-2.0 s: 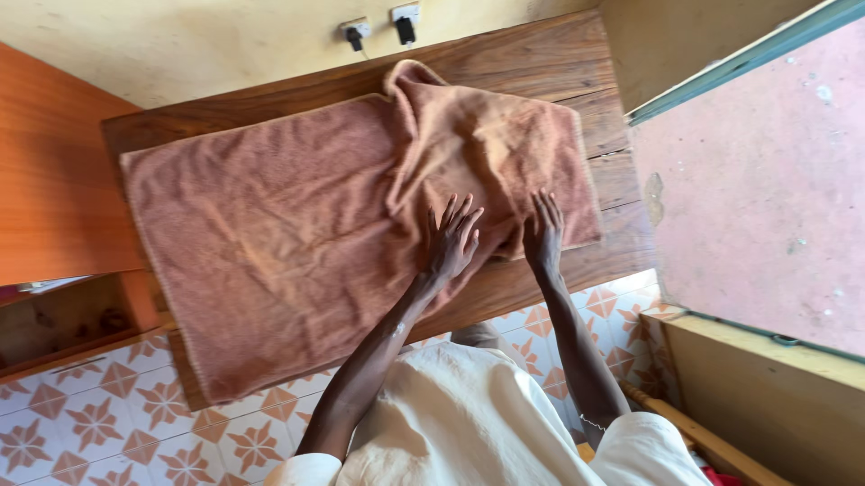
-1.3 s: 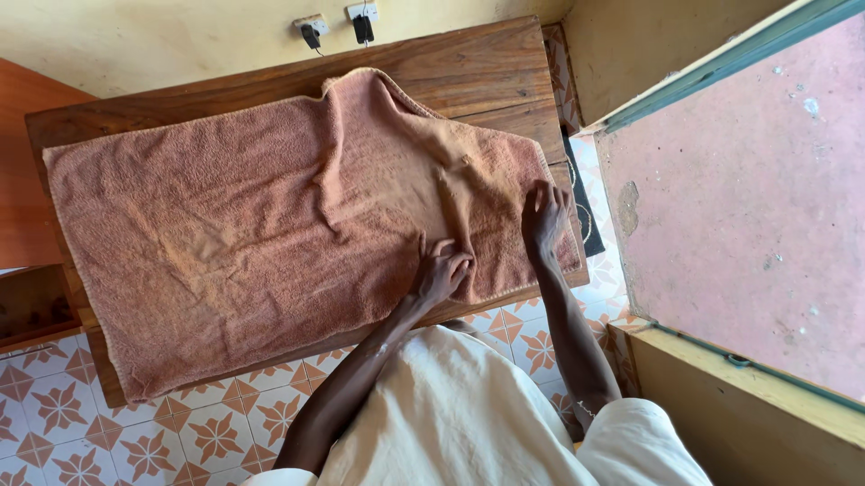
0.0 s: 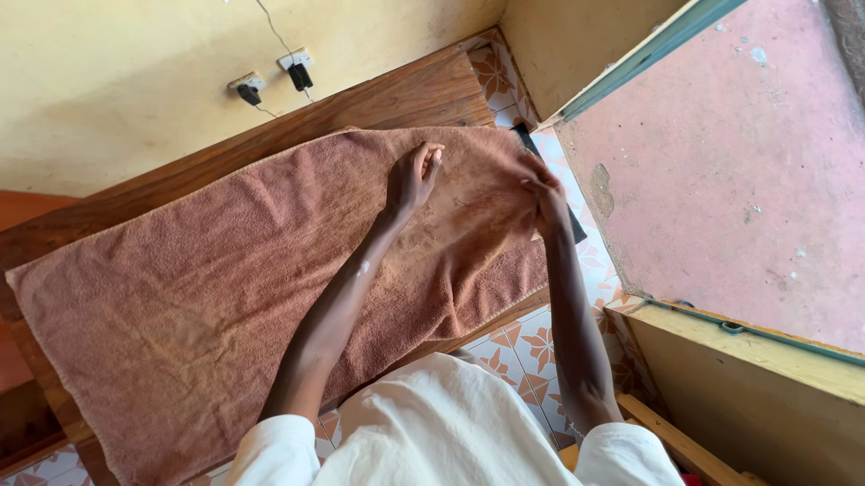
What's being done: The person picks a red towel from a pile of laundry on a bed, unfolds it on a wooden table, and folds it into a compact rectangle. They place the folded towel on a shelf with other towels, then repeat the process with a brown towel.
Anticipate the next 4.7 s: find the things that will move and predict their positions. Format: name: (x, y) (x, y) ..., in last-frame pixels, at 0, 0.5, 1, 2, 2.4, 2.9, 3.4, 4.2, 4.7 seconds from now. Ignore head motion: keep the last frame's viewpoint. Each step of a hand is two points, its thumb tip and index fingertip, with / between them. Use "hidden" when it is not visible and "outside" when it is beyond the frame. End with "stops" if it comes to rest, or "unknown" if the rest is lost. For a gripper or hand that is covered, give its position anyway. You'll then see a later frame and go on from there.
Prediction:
brown towel: (277, 290) (279, 279) (273, 280) (278, 259) (292, 252) (308, 243) (293, 267) (238, 320) (209, 339)
left hand: (436, 157)/(438, 148) (400, 139)/(391, 114) (392, 158)/(388, 149) (389, 80)/(391, 73) (442, 141)/(445, 114) (491, 150)/(481, 140) (440, 169)/(452, 140) (285, 234)/(247, 210) (192, 264)/(145, 237)
right hand: (523, 182)/(526, 158) (516, 193)/(521, 179) (484, 153)/(494, 134) (524, 120)/(523, 102) (513, 183)/(523, 171) (509, 213)/(511, 195) (492, 248)/(498, 231) (348, 371)/(332, 321) (218, 429)/(204, 374)

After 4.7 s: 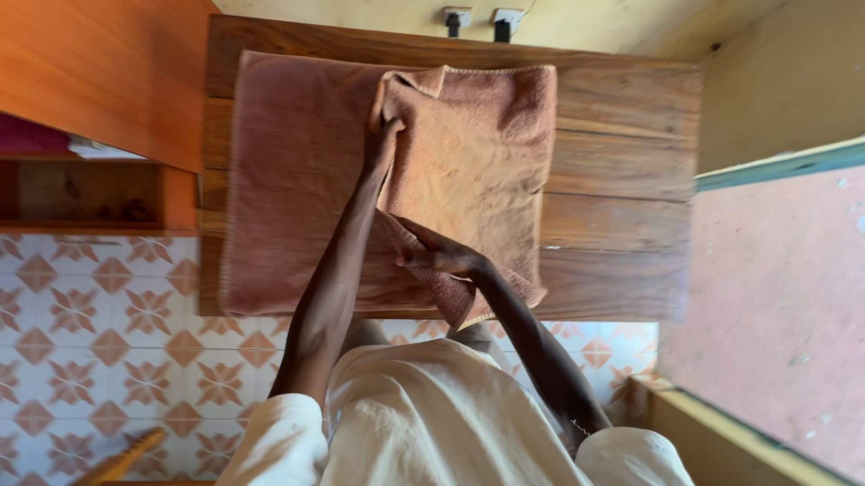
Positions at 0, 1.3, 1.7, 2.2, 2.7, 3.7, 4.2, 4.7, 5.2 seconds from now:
brown towel: (399, 189) (354, 177) (353, 187) (351, 192) (351, 197) (356, 207) (347, 221) (354, 217) (354, 206)
left hand: (404, 122)/(384, 76) (230, 245)/(225, 240) (234, 279)/(239, 286) (227, 278)/(225, 279) (216, 278)/(211, 281) (239, 276)/(229, 276) (220, 286)/(213, 287) (243, 298)/(226, 299) (247, 298)/(236, 302)
right hand: (397, 263)/(390, 214) (292, 272)/(285, 253) (420, 291)/(410, 273) (454, 312)/(463, 283) (451, 309)/(457, 294) (483, 327)/(481, 327) (453, 331)/(456, 323) (462, 326)/(465, 333) (455, 341)/(461, 337)

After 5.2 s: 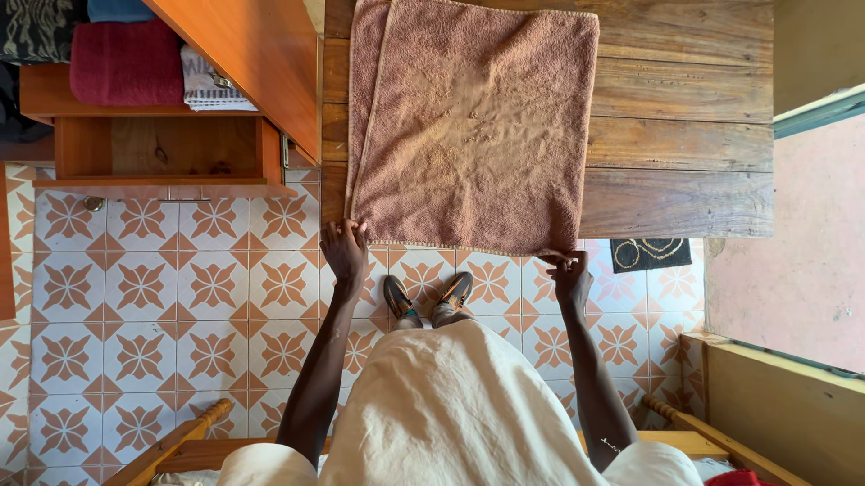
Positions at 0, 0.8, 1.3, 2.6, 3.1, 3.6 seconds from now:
left hand: (364, 223)/(354, 227) (373, 225)/(354, 208) (347, 217)/(344, 208) (388, 52)/(385, 24) (399, 17)/outside (378, 7)/(386, 4)
right hand: (562, 257)/(567, 253) (569, 266)/(578, 266) (573, 264)/(574, 262) (483, 64)/(481, 44) (534, 35)/(546, 17) (534, 53)/(558, 29)

